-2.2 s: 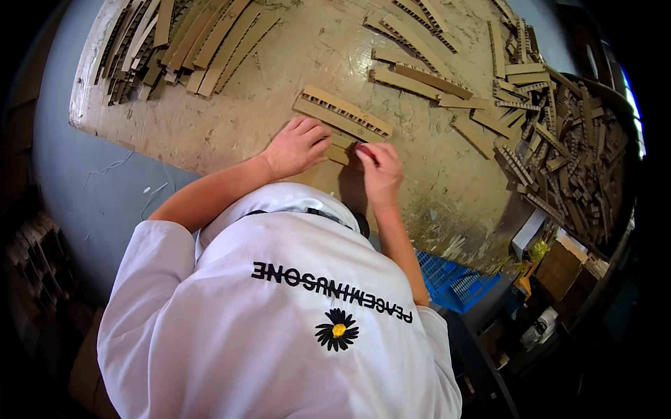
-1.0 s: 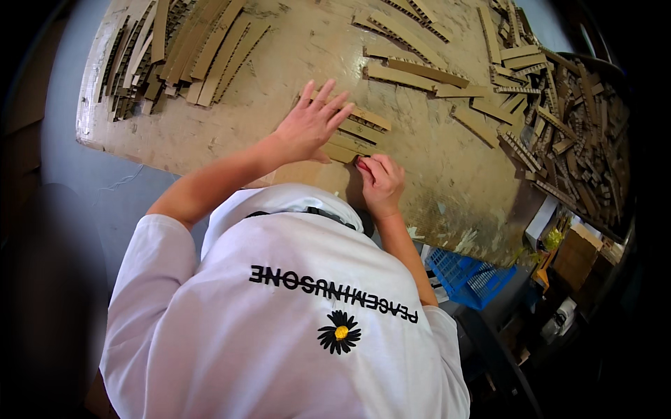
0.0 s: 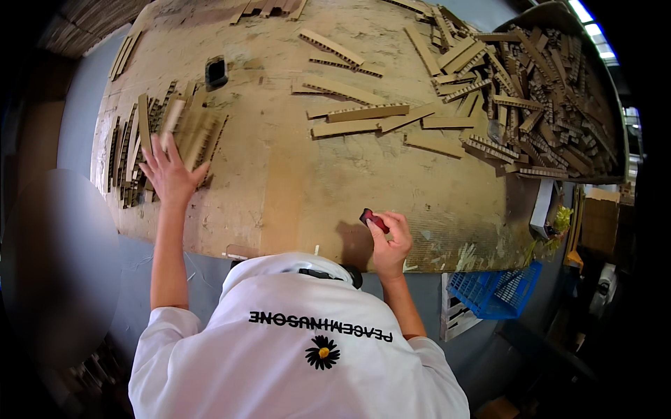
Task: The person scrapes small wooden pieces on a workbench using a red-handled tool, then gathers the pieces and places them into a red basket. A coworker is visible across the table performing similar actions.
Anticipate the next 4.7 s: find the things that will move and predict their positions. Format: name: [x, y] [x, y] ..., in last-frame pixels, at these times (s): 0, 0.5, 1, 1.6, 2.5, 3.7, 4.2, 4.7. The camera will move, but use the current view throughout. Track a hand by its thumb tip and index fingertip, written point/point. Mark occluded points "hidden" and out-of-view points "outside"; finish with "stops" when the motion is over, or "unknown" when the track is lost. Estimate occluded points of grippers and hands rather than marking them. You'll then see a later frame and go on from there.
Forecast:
red-handled tool: [373, 219] [395, 234] [374, 228] [376, 241] [394, 228] [329, 152] [316, 146] [317, 146]
bunch of cardboard strips: [359, 117] [360, 104] [330, 169] [300, 179] [301, 187] [293, 179] [280, 178] [280, 178]
left hand: [202, 162]/[173, 131] [347, 126]/[349, 95] [301, 181]/[298, 162] [286, 193]/[283, 181] [301, 223]/[303, 215] [286, 163]/[285, 144] [285, 164]/[289, 145] [282, 170]/[281, 160]
right hand: [372, 221]/[376, 215] [392, 237]/[397, 232] [371, 230]/[374, 223] [372, 242]/[376, 236] [390, 228]/[392, 225] [329, 155]/[329, 149] [315, 148]/[317, 144] [315, 149]/[316, 146]

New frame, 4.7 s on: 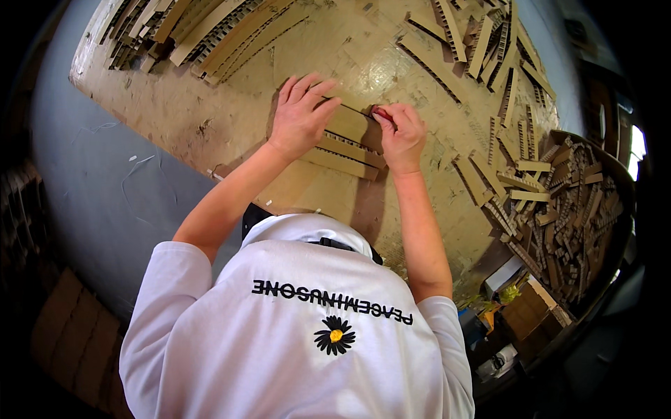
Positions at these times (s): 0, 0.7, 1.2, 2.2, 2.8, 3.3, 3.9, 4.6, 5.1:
red-handled tool: [381, 113] [380, 112] [398, 109] [377, 127] [377, 125] [379, 124] [371, 140] stops
left hand: [329, 112]/[335, 102] [323, 117]/[329, 107] [335, 125]/[343, 114] stops
right hand: [376, 115]/[380, 113] [377, 113]/[380, 113] [391, 111]/[397, 106] [373, 127]/[377, 124] [373, 126]/[376, 124] [376, 126]/[380, 122] [368, 143]/[372, 137] stops

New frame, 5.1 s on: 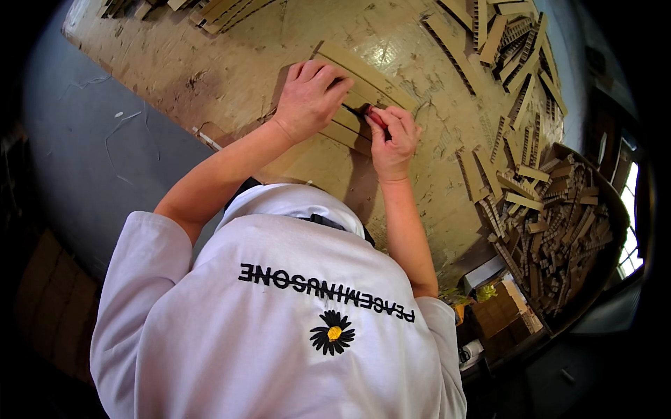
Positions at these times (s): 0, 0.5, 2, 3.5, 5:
red-handled tool: [373, 115] [397, 122] [365, 132] [354, 144] [345, 147]
bunch of cardboard strips: [354, 96] [354, 96] [354, 96] [354, 96] [324, 107]
right hand: [369, 119]/[376, 111] [389, 125]/[398, 119] [360, 134]/[367, 128] [348, 145]/[355, 139] [358, 153]/[353, 132]

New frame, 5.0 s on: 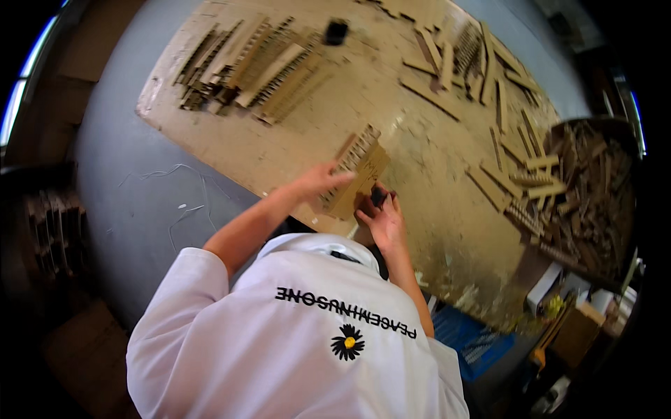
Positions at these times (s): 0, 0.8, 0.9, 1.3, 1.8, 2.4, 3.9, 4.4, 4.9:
red-handled tool: [377, 196] [376, 161] [405, 193] [452, 236] [507, 252] [450, 213] [439, 265] [418, 268] [428, 264]
bunch of cardboard strips: [354, 168] [224, 46] [223, 48] [214, 51] stops
bunch of cardboard strips: hidden hidden hidden hidden [521, 217] [455, 188] [411, 211] [419, 212] [395, 212]
handful of loose cardboard strips: hidden [540, 185] [540, 185] [540, 185] [530, 178] [454, 122] [442, 130] stops
left hand: [354, 179]/[349, 176] [232, 52]/[212, 39] [272, 35]/[251, 21] [523, 197]/[537, 179] [528, 222]/[540, 224] [431, 178]/[450, 171] [371, 223]/[393, 203] [391, 228]/[417, 206] [367, 225]/[389, 188]
right hand: [387, 196]/[381, 184] [387, 157]/[380, 151] [412, 191]/[408, 186] [456, 239]/[453, 233] [509, 256]/[512, 252] [463, 217]/[456, 200] [444, 268]/[444, 263] [426, 273]/[422, 264] [435, 267]/[434, 261]

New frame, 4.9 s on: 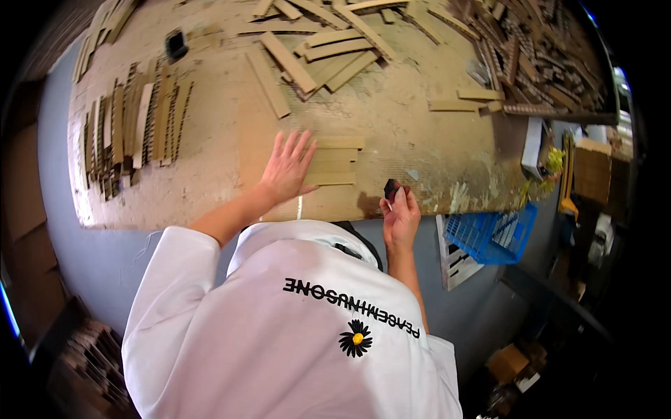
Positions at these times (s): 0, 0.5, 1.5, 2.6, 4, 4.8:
red-handled tool: [392, 191] [309, 125] [292, 127] [309, 113] [297, 141] [301, 131]
bunch of cardboard strips: [329, 161] [250, 168] stops
left hand: [314, 188]/[311, 142] [295, 177]/[271, 134] [295, 179]/[271, 141] [266, 143]/[264, 135] [170, 130]/[164, 129] [273, 148]/[270, 145]
right hand: [401, 190]/[398, 185] [304, 126]/[306, 122] [290, 132]/[292, 127] [308, 117]/[309, 111] [300, 144]/[298, 139] [298, 139]/[298, 131]

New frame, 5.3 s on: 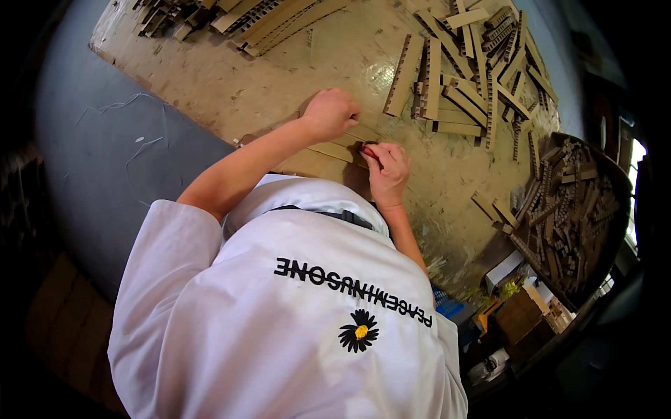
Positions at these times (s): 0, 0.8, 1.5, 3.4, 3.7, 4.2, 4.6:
red-handled tool: [368, 151] [368, 151] [382, 166] [393, 155] [423, 126] [427, 96] [432, 51]
cardboard strip: [404, 75] [404, 75] [404, 75] [404, 75] [404, 75] [397, 54] [359, 56]
left hand: [352, 124]/[350, 119] [324, 141]/[337, 116] [326, 153]/[345, 113] [314, 128]/[329, 82] [294, 22]/outside [384, 81]/[385, 54] [396, 78]/[383, 39]
right hand: [364, 154]/[369, 149] [365, 153]/[368, 149] [377, 168]/[383, 162] [387, 155]/[394, 149] [420, 124]/[421, 123] [429, 92]/[429, 89] [438, 49]/[434, 47]

